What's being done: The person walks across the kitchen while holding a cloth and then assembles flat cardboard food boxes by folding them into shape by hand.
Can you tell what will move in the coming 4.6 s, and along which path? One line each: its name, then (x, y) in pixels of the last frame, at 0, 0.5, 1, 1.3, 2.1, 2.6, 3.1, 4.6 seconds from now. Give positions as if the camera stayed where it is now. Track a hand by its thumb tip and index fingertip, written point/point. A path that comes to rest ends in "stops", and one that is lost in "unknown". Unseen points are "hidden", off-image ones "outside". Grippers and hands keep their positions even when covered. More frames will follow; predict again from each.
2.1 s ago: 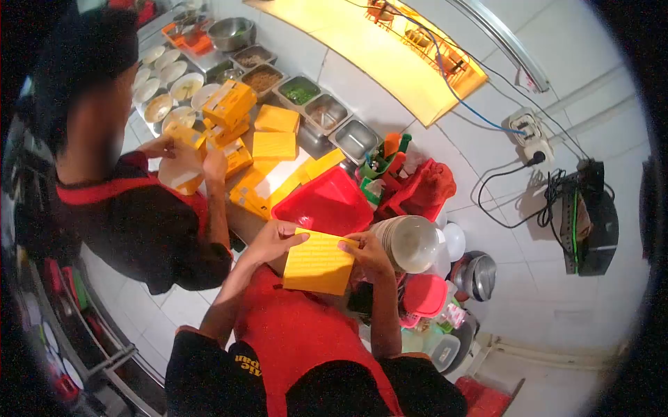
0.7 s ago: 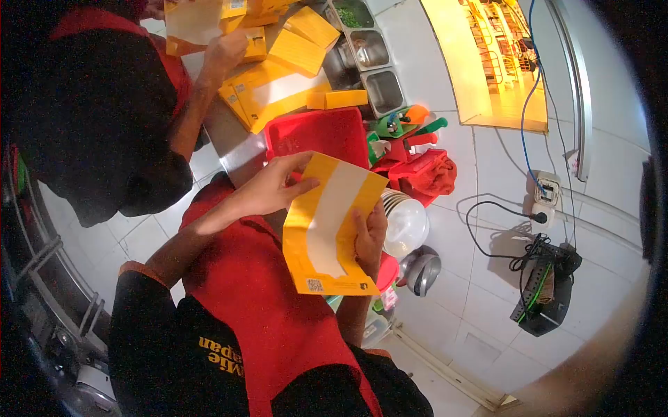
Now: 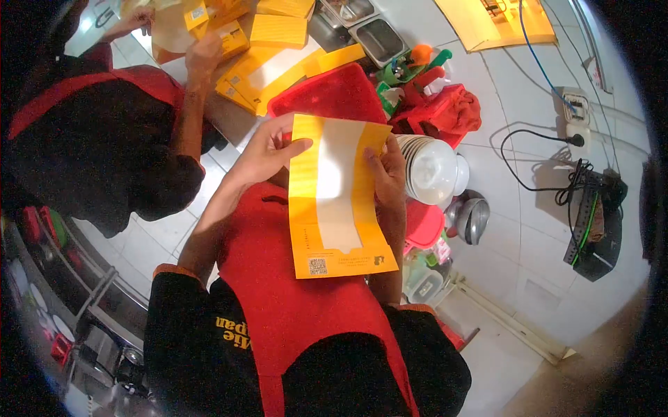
yellow cardboard food box: (338, 196) (338, 200) (320, 212) (317, 222) (301, 230) (283, 207) (284, 200) (274, 174)
left hand: (312, 143)/(319, 131) (309, 147)/(322, 148) (307, 180)/(325, 182) (319, 177)/(320, 170) (270, 202)/(263, 183) (262, 203)/(219, 180) (247, 209)/(239, 195) (254, 214)/(241, 204)
right hand: (369, 149)/(370, 133) (366, 160)/(361, 151) (355, 182)/(357, 167) (350, 188)/(349, 186) (310, 187)/(311, 184) (293, 169)/(301, 145) (313, 175)/(307, 155) (309, 204)/(312, 190)

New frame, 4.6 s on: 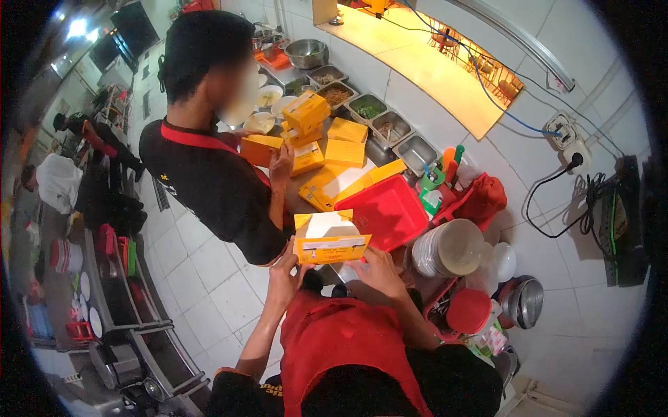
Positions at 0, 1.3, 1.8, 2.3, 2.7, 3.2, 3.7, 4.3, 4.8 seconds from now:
yellow cardboard food box: (329, 238) (349, 242) (337, 246) (337, 276) (344, 266) (340, 277) (337, 279) (337, 284) (334, 285)
left hand: (312, 264)/(304, 255) (290, 244)/(293, 235) (320, 258)/(312, 234) (317, 262)/(320, 256) (321, 268)/(320, 256) (326, 263)/(314, 240) (325, 257)/(304, 231) (303, 270)/(302, 244) (314, 297)/(317, 267)
right hand: (350, 260)/(355, 252) (378, 230)/(375, 219) (363, 251)/(368, 236) (357, 260)/(353, 250) (362, 255)/(369, 224) (357, 251)/(366, 235) (350, 254)/(368, 231) (369, 263)/(355, 246) (364, 274)/(364, 262)

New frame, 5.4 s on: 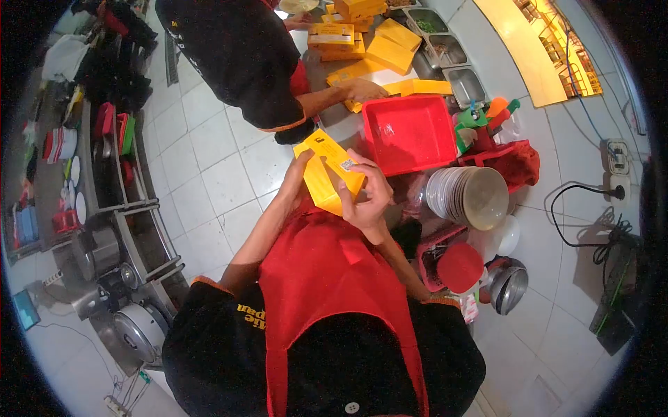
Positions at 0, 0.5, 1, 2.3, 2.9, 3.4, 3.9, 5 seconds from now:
yellow cardboard food box: (329, 172) (318, 160) (339, 165) (332, 135) (338, 142) (337, 168) (383, 25) (383, 25)
yellow cardboard food box: hidden hidden (368, 78) (368, 78) (368, 78) (368, 78) (368, 78) (355, 99)
left hand: (311, 152)/(322, 152) (291, 136)/(313, 137) (316, 150)/(320, 145) (308, 129)/(309, 125) (312, 132)/(312, 132) (321, 145)/(323, 144) (302, 155)/(302, 153) (319, 135)/(313, 113)
right hand: (345, 181)/(356, 165) (315, 190)/(328, 159) (357, 161)/(367, 138) (360, 153)/(360, 141) (368, 159)/(371, 140) (364, 153)/(360, 147) (383, 107)/(383, 107) (377, 131)/(368, 112)

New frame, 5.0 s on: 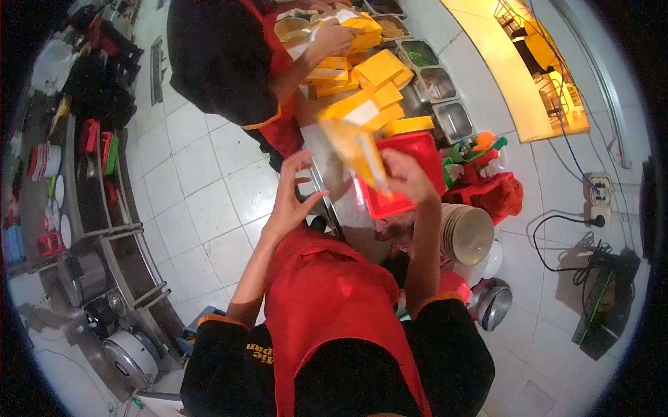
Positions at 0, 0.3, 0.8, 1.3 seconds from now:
yellow cardboard food box: (357, 153) (350, 206) (325, 212) (362, 173)
left hand: (322, 189)/(315, 167) (335, 214)/(336, 205) (328, 198)/(343, 190) (333, 221)/(333, 196)
right hand: (378, 186)/(369, 165) (376, 255)/(371, 226) (349, 247)/(341, 230) (369, 223)/(366, 206)

